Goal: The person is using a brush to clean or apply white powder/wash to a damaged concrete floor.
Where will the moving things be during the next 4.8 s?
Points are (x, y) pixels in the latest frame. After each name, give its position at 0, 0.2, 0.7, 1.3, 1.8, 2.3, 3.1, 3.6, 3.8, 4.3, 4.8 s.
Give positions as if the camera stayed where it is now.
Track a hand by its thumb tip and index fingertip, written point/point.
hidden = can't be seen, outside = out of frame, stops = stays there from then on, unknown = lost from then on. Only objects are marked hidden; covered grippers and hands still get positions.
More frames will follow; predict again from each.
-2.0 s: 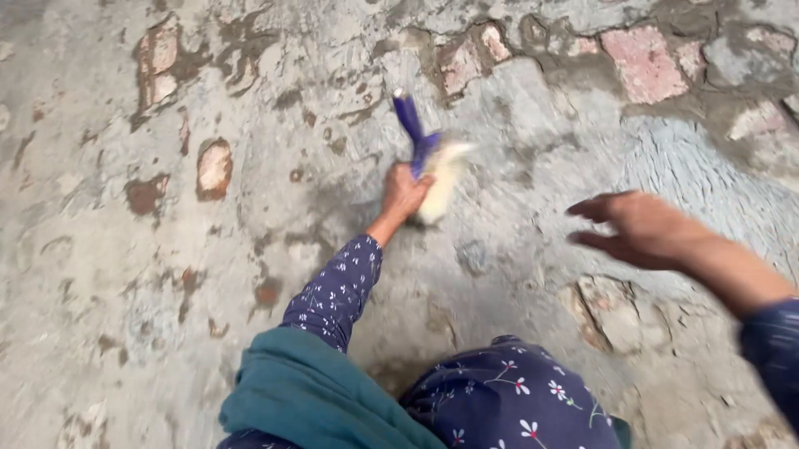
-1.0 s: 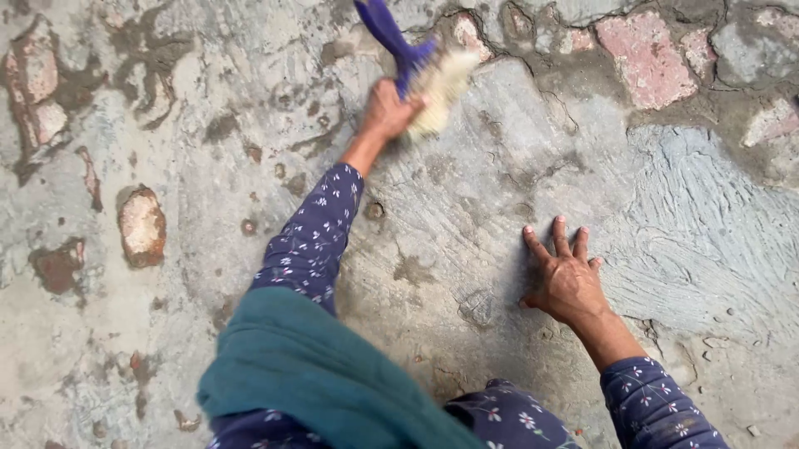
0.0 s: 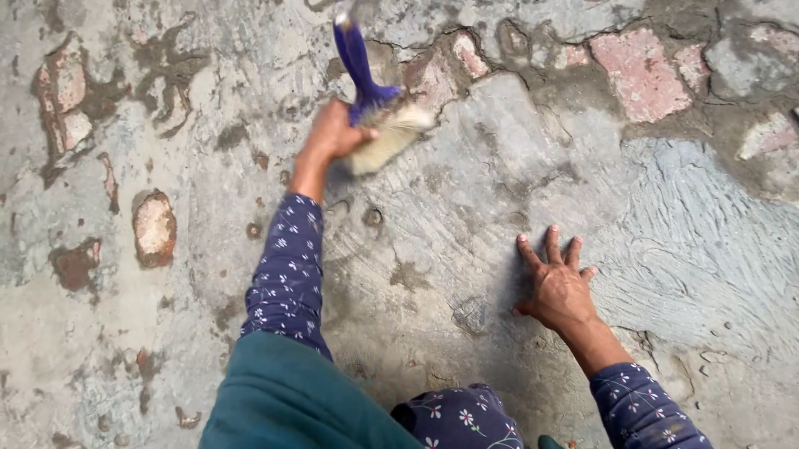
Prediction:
purple-handled brush with white bristles: (377, 105) (440, 88) (411, 65) (493, 62) (473, 58) (458, 62) (328, 2) (432, 58) (305, 17) (460, 82) (361, 30)
left hand: (391, 127)/(376, 119) (433, 116)/(412, 106) (419, 94)/(403, 100) (490, 85)/(477, 90) (464, 80)/(458, 59) (437, 87)/(428, 67) (348, 25)/(335, 9) (419, 81)/(410, 88) (319, 40)/(306, 32) (446, 111)/(446, 101) (374, 57)/(364, 60)
right hand: (515, 316)/(519, 238) (515, 316)/(519, 237) (514, 315)/(518, 237) (513, 315)/(517, 239) (515, 316)/(519, 237) (516, 313)/(519, 234) (514, 303)/(518, 228) (518, 304)/(521, 228) (517, 306)/(520, 230) (516, 303)/(521, 229) (516, 299)/(519, 224)

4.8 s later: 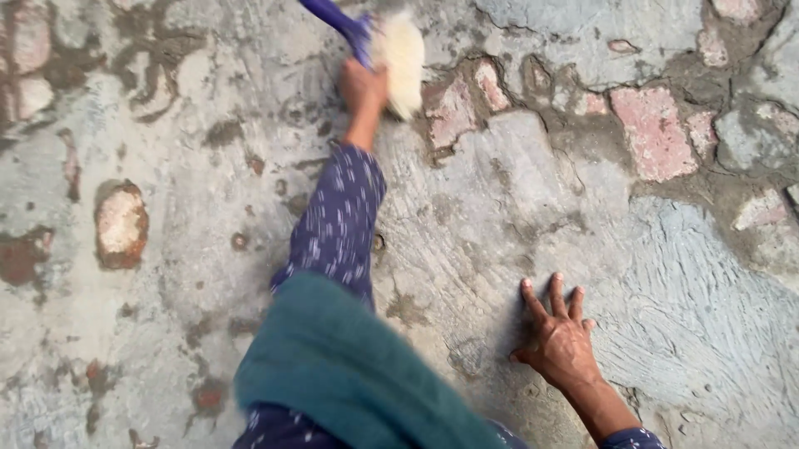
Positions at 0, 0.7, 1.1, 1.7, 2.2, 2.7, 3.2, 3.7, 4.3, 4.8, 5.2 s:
purple-handled brush with white bristles: (372, 42) (374, 43) (402, 30) (338, 30) (413, 95) (444, 111) (415, 98) (483, 213) (630, 207) (377, 261) (543, 147)
left hand: (383, 74)/(370, 74) (369, 55)/(353, 49) (400, 46)/(383, 36) (356, 55)/(337, 49) (406, 129)/(401, 117) (440, 138)/(436, 121) (409, 132)/(403, 125) (477, 234)/(471, 228) (584, 234)/(583, 212) (404, 299)/(389, 285) (557, 200)/(542, 190)
right hand: (513, 362)/(522, 281) (517, 362)/(527, 281) (516, 366)/(525, 286) (514, 360)/(525, 279) (515, 363)/(525, 284) (514, 367)/(525, 285) (513, 365)/(523, 284) (520, 362)/(529, 283) (517, 361)/(531, 288) (611, 420)/(637, 397) outside/(730, 447)

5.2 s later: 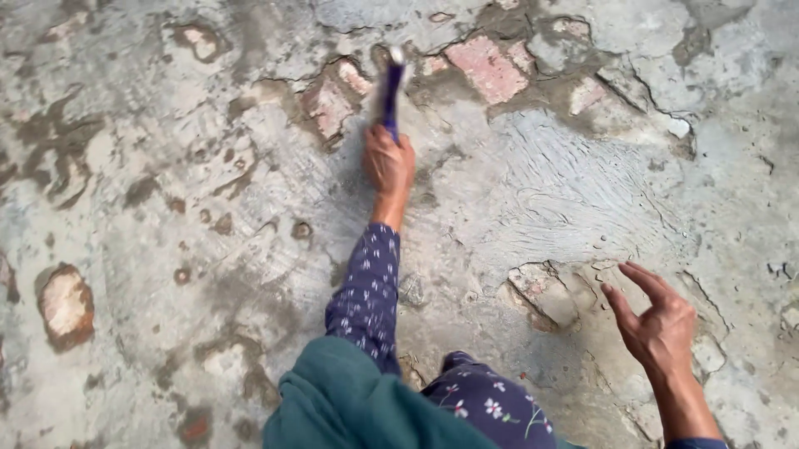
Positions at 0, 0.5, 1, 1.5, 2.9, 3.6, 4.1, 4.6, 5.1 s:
purple-handled brush with white bristles: (392, 102) (461, 18) (546, 28) (615, 102) (548, 221) (596, 377) outside (547, 344) (661, 303)
left hand: (421, 139)/(409, 137) (454, 40)/(444, 40) (565, 38)/(548, 32) (590, 137)/(585, 128) (477, 254)/(474, 242) (562, 280)/(559, 270) (562, 274)/(559, 277) (531, 191)/(534, 181) (504, 215)/(501, 204)
right hand: (598, 289)/(614, 269) (595, 310)/(607, 292) (646, 307)/(658, 291) (650, 298)/(662, 280) (565, 245)/(543, 219) (623, 385)/(585, 361) outside/(615, 434) (558, 364)/(532, 339) (658, 305)/(647, 282)

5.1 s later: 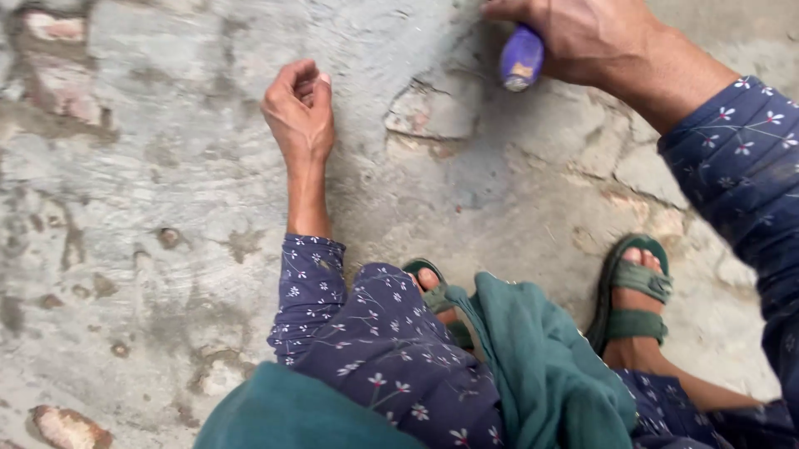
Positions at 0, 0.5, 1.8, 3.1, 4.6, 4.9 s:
purple-handled brush with white bristles: (522, 52) (701, 92) (661, 91) outside outside (721, 44)
left hand: (321, 76)/(312, 64) (366, 76)/(359, 61) (425, 112)/(416, 102) (611, 46)/(633, 23) outside (574, 33)/(579, 21)
right hand: (520, 56)/(496, 38) (703, 134)/(672, 106) (643, 111)/(624, 78) outside outside (708, 64)/(707, 21)

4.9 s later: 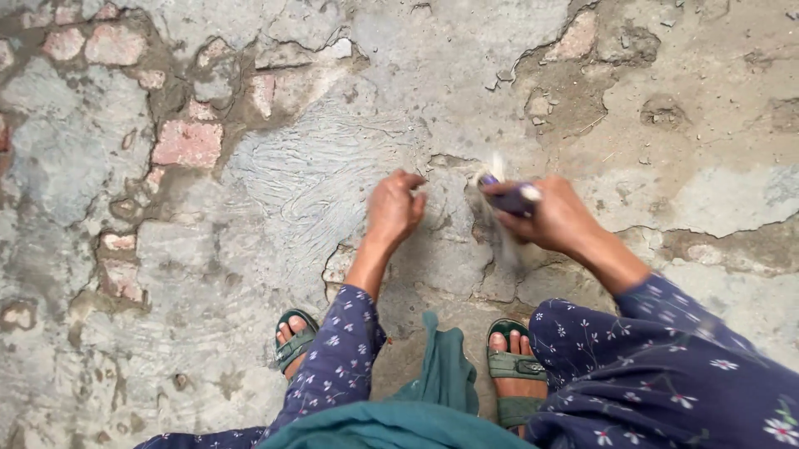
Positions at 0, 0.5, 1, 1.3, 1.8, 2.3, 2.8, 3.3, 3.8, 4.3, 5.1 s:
purple-handled brush with white bristles: (502, 197) (585, 198) (561, 227) (456, 228) (392, 240) (490, 202) (454, 187) (476, 177) (499, 179) (499, 133) (494, 171)
left hand: (419, 190)/(423, 180) (469, 183)/(472, 184) (467, 171)/(470, 170) (462, 111)/(465, 98) (303, 123)/(308, 129) (349, 153)/(352, 159) (371, 135)/(373, 140) (366, 141)/(369, 146) (383, 161)/(387, 166) (399, 157)/(401, 160) (411, 163)/(413, 167)
right hand: (497, 212)/(486, 183) (573, 207)/(581, 177) (546, 241)/(548, 204) (472, 238)/(450, 220) (414, 230)/(379, 241) (520, 198)/(479, 199) (481, 191)/(441, 196) (492, 187)/(468, 178) (506, 190)/(512, 178) (501, 153)/(498, 134) (523, 171)/(501, 152)

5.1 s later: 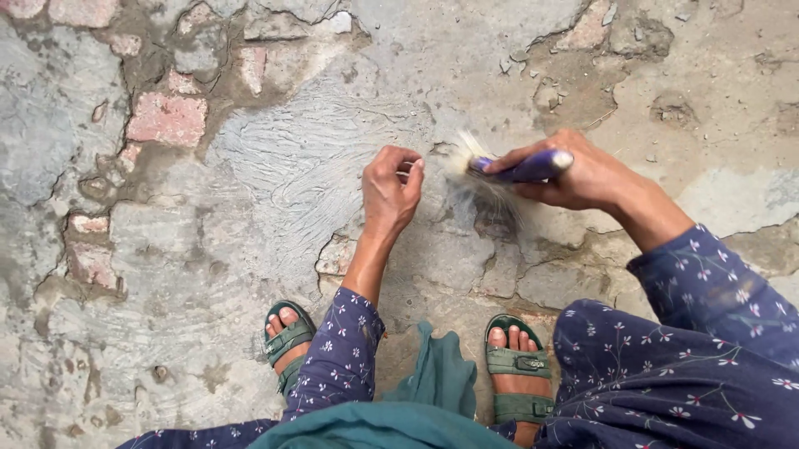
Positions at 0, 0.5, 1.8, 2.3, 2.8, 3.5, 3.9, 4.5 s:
purple-handled brush with white bristles: (499, 168) (326, 270) (411, 74) (408, 98) (360, 24) (157, 11) (100, 81) outside
left hand: (414, 156)/(416, 161) (254, 130)/(257, 130) (264, 97)/(266, 103) (260, 213)/(239, 189) (222, 213)/(214, 197) (196, 70)/(161, 29) (116, 90)/(108, 76) outside
right hand: (529, 170)/(508, 150) (347, 273)/(321, 263) (401, 107)/(393, 89) (405, 127)/(390, 114) (358, 55)/(346, 27) (161, 39)/(143, 7) (161, 39)/outside (425, 61)/(429, 34)

